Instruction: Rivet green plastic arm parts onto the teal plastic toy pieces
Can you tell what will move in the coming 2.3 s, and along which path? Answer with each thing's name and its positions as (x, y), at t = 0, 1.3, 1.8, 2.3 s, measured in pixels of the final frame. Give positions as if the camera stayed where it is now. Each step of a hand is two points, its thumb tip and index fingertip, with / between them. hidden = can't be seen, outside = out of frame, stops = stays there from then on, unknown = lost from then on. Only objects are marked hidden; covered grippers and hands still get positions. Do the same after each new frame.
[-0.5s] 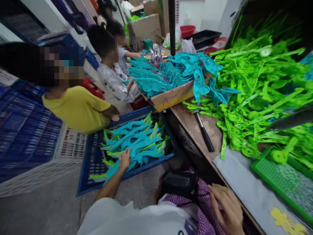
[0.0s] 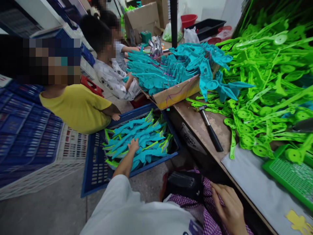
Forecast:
teal plastic bow shell with wire: (230, 89) (230, 89) (237, 77) (298, 9)
right hand: (213, 192)/(209, 184) (255, 200)/(244, 190) (251, 196)/(241, 187) (257, 196)/(246, 187)

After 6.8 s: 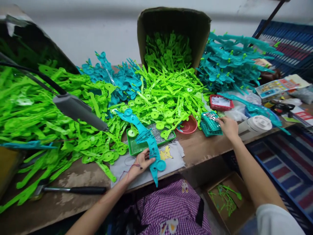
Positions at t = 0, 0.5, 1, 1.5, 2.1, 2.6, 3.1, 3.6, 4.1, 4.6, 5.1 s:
teal plastic bow shell with wire: (144, 135) (145, 135) (145, 135) (146, 135) (144, 136) (146, 136) (147, 134) (147, 135) (145, 135) (165, 138) (163, 166)
left hand: (157, 159)/(155, 151) (157, 158)/(156, 150) (157, 158)/(154, 149) (157, 159)/(155, 149) (157, 159)/(156, 149) (157, 159)/(156, 150) (157, 159)/(155, 149) (157, 160)/(156, 149) (156, 159)/(156, 150) (153, 213)/(143, 168) (81, 224)/(88, 215)
right hand: (216, 120)/(216, 120) (215, 120)/(216, 120) (213, 121)/(212, 119) (182, 142)/(181, 141) (160, 151)/(155, 148) (179, 143)/(175, 137) (210, 118)/(211, 118) (159, 154)/(155, 152) (164, 157)/(156, 150) (177, 154)/(175, 146) (173, 159)/(169, 156)

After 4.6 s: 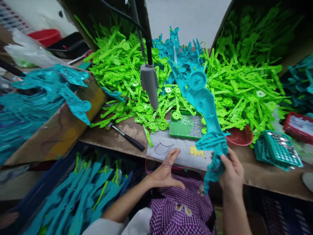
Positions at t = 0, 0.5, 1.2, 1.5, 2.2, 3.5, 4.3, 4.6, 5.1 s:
teal plastic bow shell with wire: (211, 134) (194, 157) (191, 155) (194, 152) (196, 152) (192, 156) (195, 156) stops
left hand: (182, 191)/(181, 150) (134, 162)/(138, 159) (184, 166)/(185, 160) (193, 162)/(194, 158) (194, 165)/(196, 163) (184, 161)/(189, 148) (184, 158)/(193, 153) (149, 137)/(156, 134) (193, 171)/(195, 177)
right hand: (220, 156)/(220, 147) (208, 157)/(203, 153) (193, 156)/(193, 159) (196, 154)/(194, 154) (199, 165)/(195, 162) (184, 180)/(186, 166) (226, 165)/(225, 175) unknown

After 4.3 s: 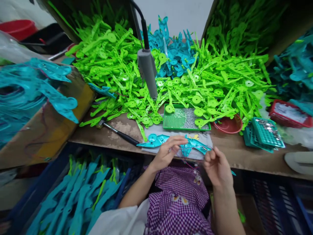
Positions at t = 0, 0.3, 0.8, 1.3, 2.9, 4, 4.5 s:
teal plastic bow shell with wire: (186, 146) (187, 144) (187, 144) (187, 144) (184, 153) (187, 146) (186, 145)
left hand: (176, 148)/(185, 143) (141, 130)/(148, 128) (185, 160)/(188, 166) (175, 163)/(175, 148) (185, 176)/(182, 149) (182, 145)/(182, 143) (182, 145)/(181, 139)

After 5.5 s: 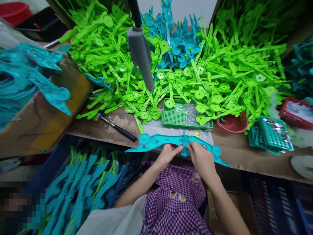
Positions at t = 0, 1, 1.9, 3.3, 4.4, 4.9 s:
teal plastic bow shell with wire: (185, 143) (183, 144) (179, 143) stops
left hand: (184, 148)/(185, 142) (181, 150)/(184, 143) (171, 139)/(170, 141) (165, 141)/(165, 142) (140, 126)/(140, 126) (120, 132)/(119, 134)
right hand: (190, 148)/(190, 151) (190, 149)/(189, 147) (186, 149)/(187, 141) (187, 149)/(181, 146) (186, 151)/(182, 143) (189, 157)/(189, 155)

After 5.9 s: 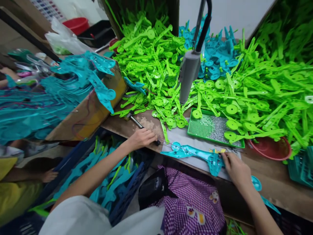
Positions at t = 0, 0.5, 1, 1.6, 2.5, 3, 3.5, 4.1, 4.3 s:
green plastic arm with disc end: hidden (168, 122) (168, 122) (170, 126) (185, 157) (190, 153) (174, 142) (165, 142) (166, 143)
green plastic arm with disc end: (164, 130) (164, 130) (164, 130) (164, 130) (164, 130) (162, 130) (157, 129) (149, 128) (149, 128)
left hand: (155, 142)/(157, 142) (163, 157)/(165, 154) (164, 147)/(167, 143) (176, 139)/(175, 134) (185, 165)/(185, 157) (176, 125)/(175, 122) (160, 135)/(163, 134) (172, 160)/(170, 156) (172, 160)/(170, 158)
right hand: (223, 158)/(224, 158) (176, 139)/(175, 137) (168, 146)/(169, 144) (188, 148)/(186, 148) (192, 157)/(190, 152) (201, 163)/(200, 158) (186, 148)/(185, 148) (179, 146)/(179, 144) (186, 141)/(184, 143)

